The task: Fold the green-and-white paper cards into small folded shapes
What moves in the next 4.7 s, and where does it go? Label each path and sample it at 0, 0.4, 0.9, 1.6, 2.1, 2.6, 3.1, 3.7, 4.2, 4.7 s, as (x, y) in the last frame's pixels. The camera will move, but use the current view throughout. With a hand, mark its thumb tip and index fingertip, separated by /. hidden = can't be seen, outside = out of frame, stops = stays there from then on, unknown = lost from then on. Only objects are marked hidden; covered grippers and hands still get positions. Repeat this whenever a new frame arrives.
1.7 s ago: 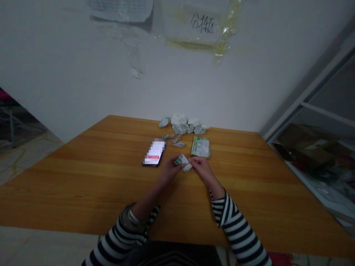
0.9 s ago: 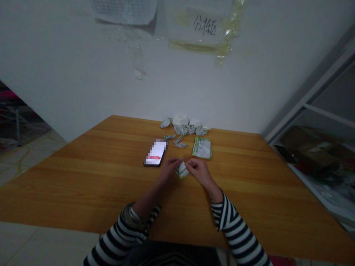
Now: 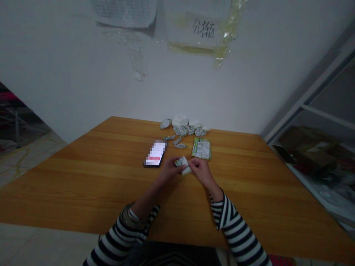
green-and-white folded paper card: (184, 165) (185, 162) (186, 162) (186, 160) (186, 156) (183, 155) (182, 156) stops
left hand: (188, 167)/(184, 161) (187, 163)/(183, 158) (185, 160)/(185, 165) (183, 164)/(184, 163) (185, 161)/(185, 157) (183, 158)/(182, 157) (181, 156)/(180, 158) (181, 156)/(179, 159) (184, 158)/(181, 160) (181, 156)/(181, 169)
right hand: (188, 162)/(189, 167) (191, 161)/(190, 163) (192, 159)/(190, 162) (190, 163)/(189, 158) (191, 161)/(191, 159) (189, 159)/(191, 157) (189, 159)/(188, 157) (189, 158)/(186, 164) (188, 159)/(184, 169) (185, 161)/(181, 170)

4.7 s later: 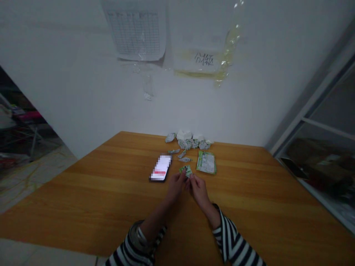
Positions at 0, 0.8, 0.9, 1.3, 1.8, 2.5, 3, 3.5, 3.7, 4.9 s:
green-and-white folded paper card: (186, 171) (194, 179) (194, 178) (194, 174) (192, 181) (193, 176) (193, 178) (194, 175) (195, 175) (191, 173)
left hand: (187, 170)/(187, 184) (194, 177)/(193, 183) (195, 177)/(192, 179) (189, 175)/(186, 171) (189, 174)/(188, 174) (191, 176)/(191, 178) (192, 178)/(191, 175) (192, 177)/(192, 174) (193, 178)/(192, 174) (192, 177)/(185, 175)
right hand: (191, 175)/(187, 185) (195, 173)/(193, 169) (195, 172)/(194, 167) (194, 178)/(194, 165) (193, 188)/(190, 179) (196, 174)/(195, 179) (197, 175)/(194, 179) (195, 177)/(194, 174) (195, 176)/(195, 173) (196, 174)/(199, 173)

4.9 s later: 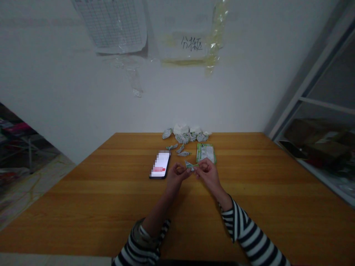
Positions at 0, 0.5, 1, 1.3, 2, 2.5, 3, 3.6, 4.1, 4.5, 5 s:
green-and-white folded paper card: (190, 167) (188, 171) (187, 174) (189, 174) (192, 176) (191, 178) (191, 173) stops
left hand: (191, 170)/(184, 169) (190, 169)/(189, 173) (188, 166)/(191, 170) (192, 169)/(195, 173) (194, 173)/(196, 181) (189, 169)/(188, 164) (189, 169)/(190, 165) (195, 179)/(192, 163) (191, 170)/(192, 165) (188, 168)/(187, 165) (192, 172)/(192, 169)
right hand: (194, 167)/(198, 166) (191, 171)/(192, 164) (186, 178)/(186, 163) (190, 171)/(188, 165) (193, 168)/(189, 168) (193, 174)/(190, 161) (194, 176)/(190, 167) (195, 175)/(192, 165) (195, 171)/(192, 167) (192, 173)/(190, 168) (196, 168)/(194, 166)

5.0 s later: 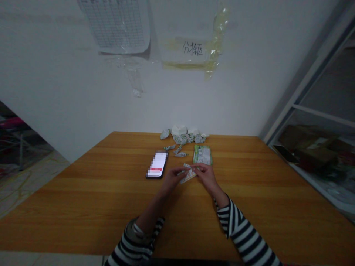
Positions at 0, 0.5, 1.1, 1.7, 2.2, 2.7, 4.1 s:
left hand: (189, 173)/(189, 170) (189, 174)/(188, 167) (188, 173)/(187, 165) (184, 170)/(184, 169) (188, 173)/(189, 174) (190, 174)/(196, 175) unknown
right hand: (192, 169)/(191, 167) (191, 173)/(189, 166) (191, 172)/(189, 165) (189, 172)/(188, 169) (189, 170)/(189, 173) (197, 163)/(193, 168) (187, 172)/(187, 165)

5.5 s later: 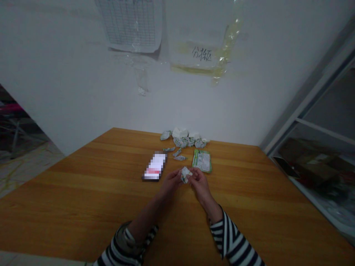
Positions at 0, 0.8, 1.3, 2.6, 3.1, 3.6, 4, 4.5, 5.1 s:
left hand: (183, 172)/(187, 169) (186, 181)/(184, 181) (187, 182)/(185, 183) (187, 177)/(189, 174) (183, 178)/(186, 172) (189, 177)/(191, 172) (188, 177)/(190, 174) (186, 176)/(188, 175) (184, 174)/(183, 180)
right hand: (187, 176)/(190, 172) (185, 184)/(184, 174) (186, 189)/(184, 173) (188, 176)/(187, 170) (185, 176)/(185, 170) (190, 174)/(193, 170) (189, 176)/(190, 175) (187, 177)/(189, 177) (188, 175)/(186, 179)

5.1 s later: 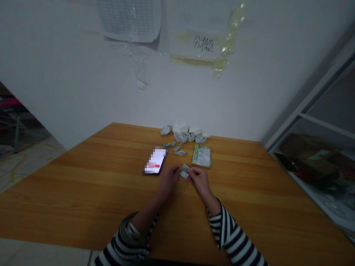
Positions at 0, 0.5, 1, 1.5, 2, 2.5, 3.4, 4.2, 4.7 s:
left hand: (184, 169)/(183, 175) (187, 171)/(188, 166) (187, 172)/(188, 171) (187, 174)/(187, 169) (186, 169)/(186, 169) (186, 167)/(186, 164) (187, 167)/(189, 169) (183, 165)/(187, 166) (185, 168)/(184, 168)
right hand: (188, 169)/(186, 174) (191, 172)/(189, 166) (190, 176)/(188, 172) (191, 171)/(191, 171) (192, 167)/(193, 171) (191, 166)/(194, 163) (187, 173)/(183, 166) (187, 172)/(186, 173) (191, 167)/(191, 171)

